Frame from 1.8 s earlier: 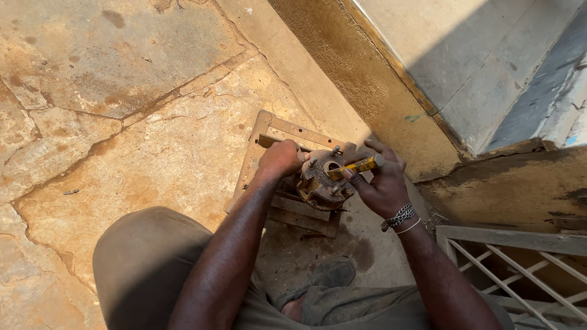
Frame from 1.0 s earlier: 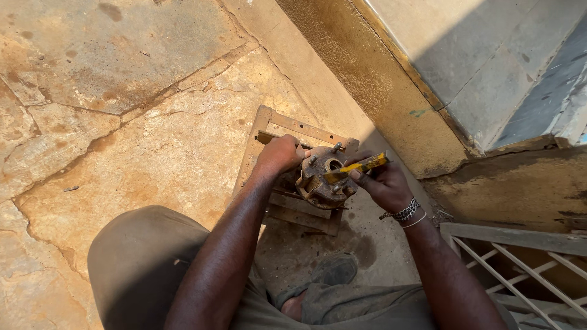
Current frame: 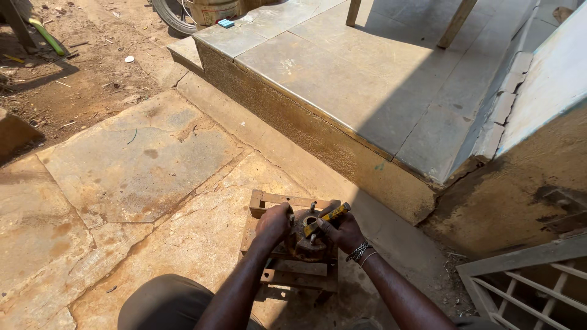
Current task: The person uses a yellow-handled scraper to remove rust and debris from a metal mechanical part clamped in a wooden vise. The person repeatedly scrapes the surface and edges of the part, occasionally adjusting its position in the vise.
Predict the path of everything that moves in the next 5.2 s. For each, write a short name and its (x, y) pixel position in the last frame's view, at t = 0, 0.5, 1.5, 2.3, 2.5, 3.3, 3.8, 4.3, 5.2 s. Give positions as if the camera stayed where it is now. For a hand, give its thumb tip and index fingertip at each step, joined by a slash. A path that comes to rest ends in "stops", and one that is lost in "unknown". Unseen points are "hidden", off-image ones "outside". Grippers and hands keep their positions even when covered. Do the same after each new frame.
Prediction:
yellow chisel scraper: (328, 218) (327, 211) (376, 179) (337, 212) (330, 215) (351, 190) (324, 210) (324, 208) (339, 210)
rusty metal hub with studs: (309, 233) (315, 241) (313, 249) (311, 238) (309, 237) (313, 224) (307, 229) (308, 230) (312, 228)
left hand: (290, 220)/(289, 214) (310, 231)/(303, 206) (288, 264)/(299, 240) (295, 282)/(297, 273) (305, 292)/(312, 281) (281, 290)/(301, 252) (289, 285)/(299, 257) (282, 293)/(297, 260) (281, 291)/(296, 261)
right hand: (319, 222)/(320, 218) (317, 217)/(318, 212) (377, 178)/(371, 174) (332, 212)/(350, 186) (323, 216)/(339, 191) (339, 198)/(359, 170) (324, 214)/(330, 182) (324, 207)/(335, 178) (333, 215)/(346, 192)

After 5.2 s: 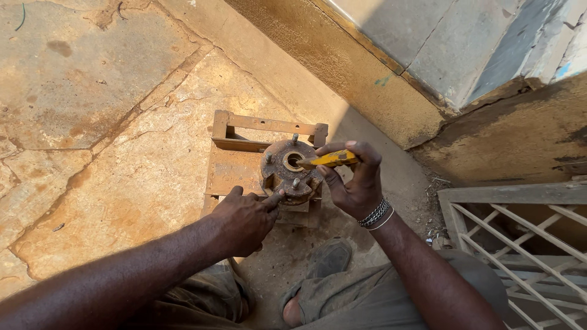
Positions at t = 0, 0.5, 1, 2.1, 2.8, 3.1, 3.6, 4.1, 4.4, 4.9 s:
yellow chisel scraper: (328, 159) (327, 161) (314, 167) (333, 141) (337, 151) (347, 157) (345, 153) (334, 160) (332, 160) (332, 171)
left hand: (257, 252)/(273, 212) (259, 249)/(272, 209) (260, 251)/(275, 208) (256, 250)/(273, 208) (261, 244)/(265, 214) (261, 241)/(260, 218) (256, 213)/(259, 191) (253, 201)/(261, 161) (287, 199)/(272, 148) (278, 187)/(264, 153)
right hand: (320, 162)/(340, 135) (317, 171)/(330, 149) (315, 174)/(320, 155) (325, 144)/(347, 114) (327, 159)/(348, 133) (333, 165)/(356, 142) (340, 149)/(358, 123) (325, 141)/(325, 139) (316, 140)/(322, 146) (316, 158)/(321, 154)

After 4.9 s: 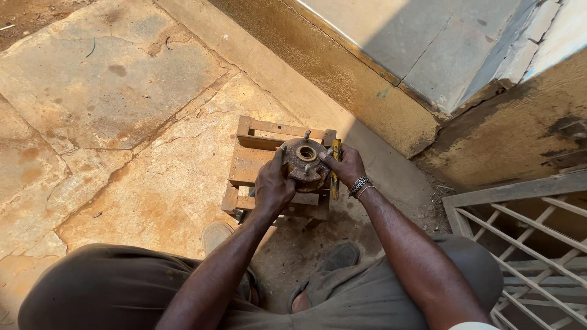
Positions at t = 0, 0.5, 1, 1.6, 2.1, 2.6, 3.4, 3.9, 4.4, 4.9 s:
yellow chisel scraper: (336, 170) (330, 169) (329, 159) (375, 140) (311, 126) (315, 133) (316, 131) (315, 132) (342, 98) (329, 136)
rusty metal hub with studs: (305, 164) (302, 168) (294, 166) (299, 166) (305, 161) (305, 161) (305, 161) (305, 161) (305, 161) (295, 153)
left hand: (287, 180)/(278, 149) (297, 172)/(289, 163) (279, 161)/(277, 145) (284, 153)/(283, 132) (418, 234)/(384, 217) (411, 215)/(381, 207) (426, 236)/(384, 215) (438, 264)/(394, 235) (295, 173)/(303, 135) (278, 171)/(278, 159)
right hand: (322, 157)/(327, 155) (319, 153)/(322, 157) (323, 147)/(326, 148) (372, 141)/(383, 134) (317, 133)/(318, 125) (319, 144)/(319, 133) (318, 142)/(320, 132) (315, 141)/(318, 131) (333, 100)/(339, 92) (328, 143)/(345, 128)

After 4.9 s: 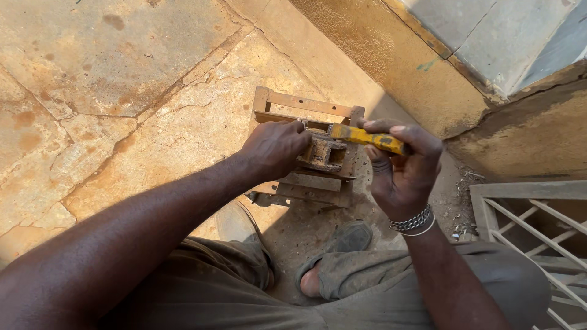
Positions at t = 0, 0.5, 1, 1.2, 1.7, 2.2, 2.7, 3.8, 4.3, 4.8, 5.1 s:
yellow chisel scraper: (369, 138) (353, 130) (339, 136) (368, 127) (349, 131) (342, 137) (364, 121) (364, 129) (347, 130) (337, 155) (335, 155)
rusty metal hub with studs: (321, 151) (314, 145) (319, 150) (324, 147) (325, 151) (324, 151) (325, 148) (320, 147) (315, 154) (310, 157) (310, 155)
left hand: (297, 159)/(298, 145) (288, 158)/(299, 145) (293, 155)/(306, 145) (291, 152)/(310, 139) (289, 163)/(303, 142) (290, 167)/(295, 147) (291, 169)/(292, 145) (294, 167)/(299, 146) (304, 168)/(309, 150) (305, 160)/(305, 147) (305, 158)/(303, 148)
right hand: (366, 145)/(393, 131) (342, 137)/(371, 121) (338, 139)/(350, 123) (359, 133)/(389, 123) (346, 135)/(362, 114) (344, 136)/(362, 117) (353, 134)/(386, 117) (354, 139)/(388, 123) (345, 133)/(358, 111) (338, 159)/(341, 138) (338, 161)/(338, 139)

